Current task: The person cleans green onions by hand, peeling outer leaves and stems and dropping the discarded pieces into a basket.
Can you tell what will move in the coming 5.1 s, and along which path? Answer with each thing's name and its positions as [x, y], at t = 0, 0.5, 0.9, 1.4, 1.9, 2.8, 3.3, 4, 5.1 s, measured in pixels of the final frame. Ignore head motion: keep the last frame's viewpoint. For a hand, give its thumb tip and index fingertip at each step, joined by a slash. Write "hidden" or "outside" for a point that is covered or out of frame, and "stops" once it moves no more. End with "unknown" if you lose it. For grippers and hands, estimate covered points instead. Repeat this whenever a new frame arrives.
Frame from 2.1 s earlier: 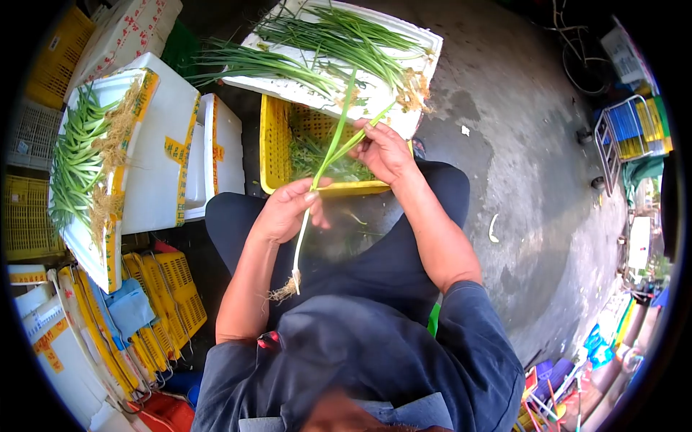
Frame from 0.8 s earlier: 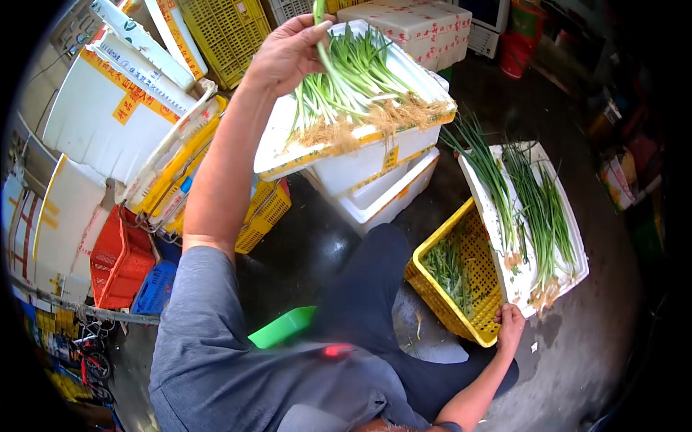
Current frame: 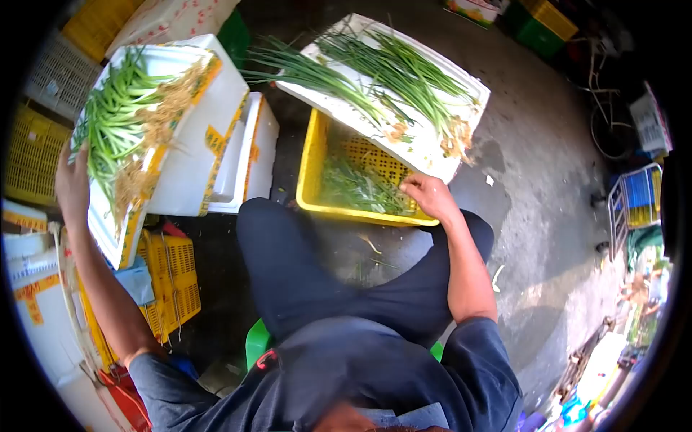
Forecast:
small bunch of green onions: hidden [425, 103] [375, 139] [366, 125] [341, 131] [312, 110] [303, 105] [336, 128] [334, 126]
left hand: [80, 146]/[70, 144] [345, 159]/[342, 152] [376, 143]/[382, 146] [366, 142]/[369, 145] [340, 121]/[344, 124] [312, 107]/[321, 109] [304, 104]/[313, 106] [337, 132]/[345, 129] [343, 133]/[349, 136]
right hand: [405, 187]/[410, 187] [435, 131]/[448, 132] [376, 188]/[382, 181] [363, 185]/[362, 187] [363, 198]/[366, 201] [441, 127]/[444, 126] [443, 131]/[449, 125] [351, 195]/[353, 186] [417, 178]/[414, 177]

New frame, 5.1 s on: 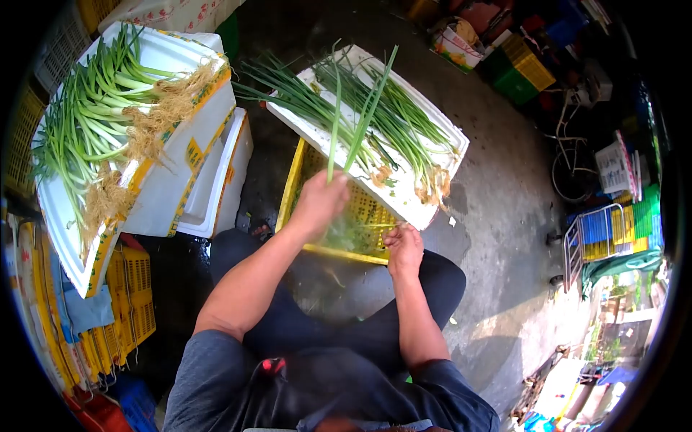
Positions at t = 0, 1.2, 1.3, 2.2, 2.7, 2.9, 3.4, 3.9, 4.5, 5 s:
small bunch of green onions: [335, 167] [311, 152] [312, 150] [326, 175] [350, 185] [350, 189] [351, 194] [347, 193] stops
left hand: [344, 177]/[348, 180] [320, 153]/[326, 159] [323, 152]/[329, 159] [338, 178]/[339, 177] [360, 199]/[359, 199] [358, 203]/[357, 203] [359, 204]/[357, 205] [357, 201]/[354, 206] stops
right hand: [401, 225]/[398, 223] [433, 165]/[434, 162] [434, 162]/[436, 161] [353, 244]/[351, 240] [443, 168]/[442, 156] [443, 174]/[441, 165] [448, 194]/[448, 189] [425, 194]/[430, 182] [418, 192]/[413, 194] [472, 196]/[474, 188]

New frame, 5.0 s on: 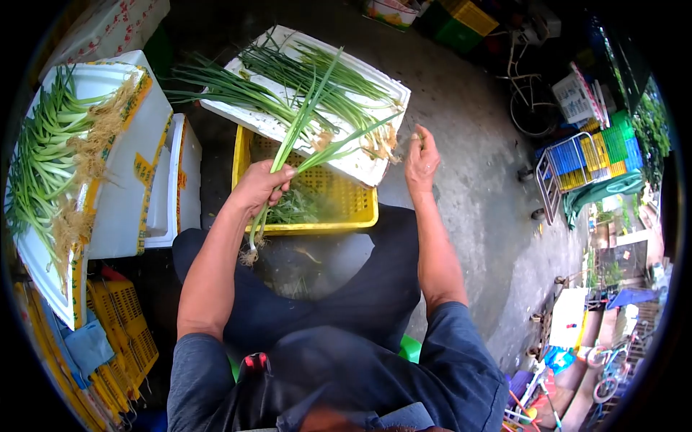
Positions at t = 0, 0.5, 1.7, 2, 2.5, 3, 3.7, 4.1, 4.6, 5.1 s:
small bunch of green onions: [280, 164] [271, 165] [234, 137] [238, 141] [220, 142] [217, 143] [196, 149] [202, 145] [209, 142] [210, 138]
green onion with long curved leaves: hidden hidden [342, 111] [343, 130] [416, 57] [456, 86] [302, 191] [317, 209] [307, 202] hidden
left hand: [293, 171]/[291, 175] [286, 169]/[283, 174] [242, 130]/[248, 128] [250, 134]/[252, 137] [232, 130]/[230, 136] [229, 129]/[227, 135] [208, 133]/[206, 140] [214, 128]/[211, 134] [222, 126]/[221, 133] [224, 126]/[221, 133]
right hand: [414, 137]/[415, 129] [391, 150]/[391, 146] [358, 139]/[365, 133] [353, 165]/[357, 161] [436, 103]/[440, 97] [504, 125]/[507, 108] [329, 211]/[327, 206] [342, 209]/[343, 212] [316, 185]/[312, 182] [379, 139]/[381, 137]

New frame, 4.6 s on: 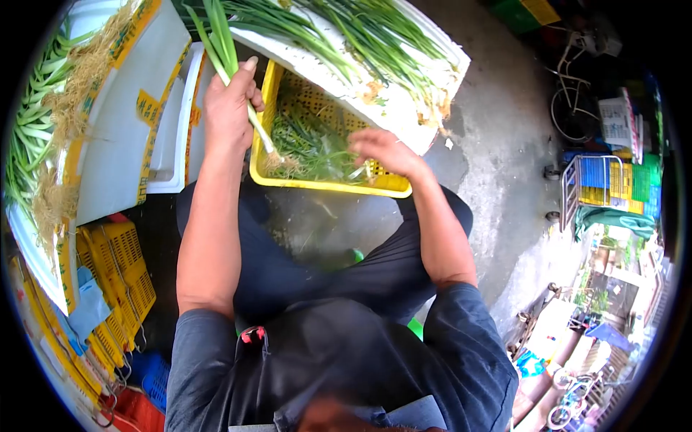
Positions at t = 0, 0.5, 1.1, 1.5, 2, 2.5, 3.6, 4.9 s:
small bunch of green onions: [232, 81] [234, 76] [279, 92] [289, 98] [296, 101] [300, 103] [302, 104] [294, 95]
green onion with roots: hidden [408, 78] [328, 88] [308, 103] [313, 104] [317, 106] [321, 110] [317, 104]
left hand: [253, 62]/[249, 70] [255, 62]/[250, 70] [299, 89]/[301, 92] [309, 98]/[311, 101] [316, 101]/[317, 102] [319, 100]/[322, 102] [322, 102]/[327, 103] [315, 91]/[316, 89]
right hand: [358, 147]/[352, 141] [435, 107]/[436, 104] [341, 161]/[344, 145] [323, 168]/[324, 153] [322, 125]/[318, 128] [328, 123]/[322, 129] [347, 124]/[337, 127] [348, 139]/[341, 139]

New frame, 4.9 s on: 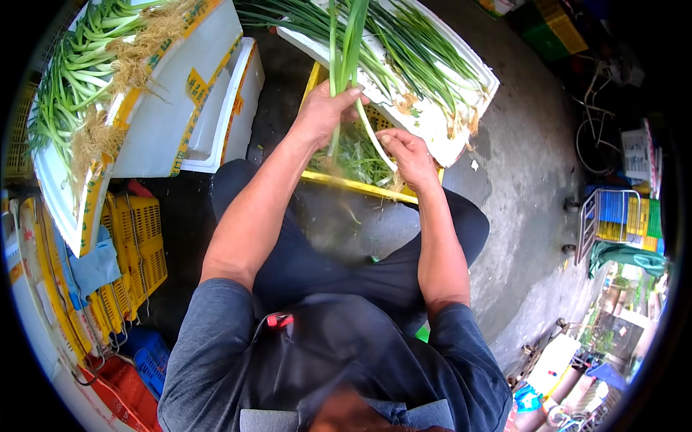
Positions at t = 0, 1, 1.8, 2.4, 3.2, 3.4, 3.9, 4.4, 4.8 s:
small bunch of green onions: [339, 92] [349, 92] [351, 94] stops
green onion with roots: [359, 103] [368, 105] [373, 110] [373, 111] [372, 112] [373, 112] [372, 111] [375, 114] [375, 116]
left hand: [359, 90]/[360, 89] [368, 95]/[371, 91] [370, 101]/[372, 96] [373, 100]/[373, 96] [371, 99]/[372, 95] [372, 100]/[369, 96] [372, 99]/[375, 91] [372, 102]/[373, 96] [376, 104]/[371, 100]

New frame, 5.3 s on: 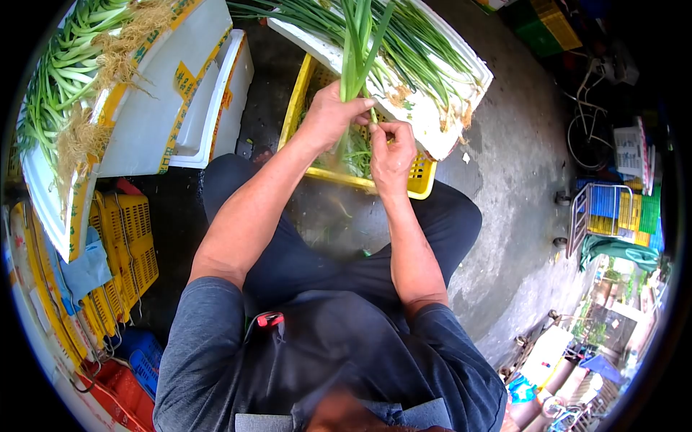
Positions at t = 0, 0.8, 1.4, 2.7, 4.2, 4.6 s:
small bunch of green onions: [351, 93] [352, 96] [347, 91] [336, 89] [298, 73] [288, 70]
green onion with roots: [372, 110] [370, 113] [365, 114] [363, 108] [334, 81] [326, 81]
left hand: [372, 102]/[369, 95] [374, 104]/[368, 97] [370, 99]/[363, 96] [359, 90]/[357, 85] [320, 65]/[316, 62] [308, 63]/[306, 62]
right hand: [377, 127]/[384, 127] [376, 123]/[378, 120] [379, 136]/[378, 136] [373, 137]/[369, 142] [372, 153]/[374, 154] [379, 161]/[381, 165]

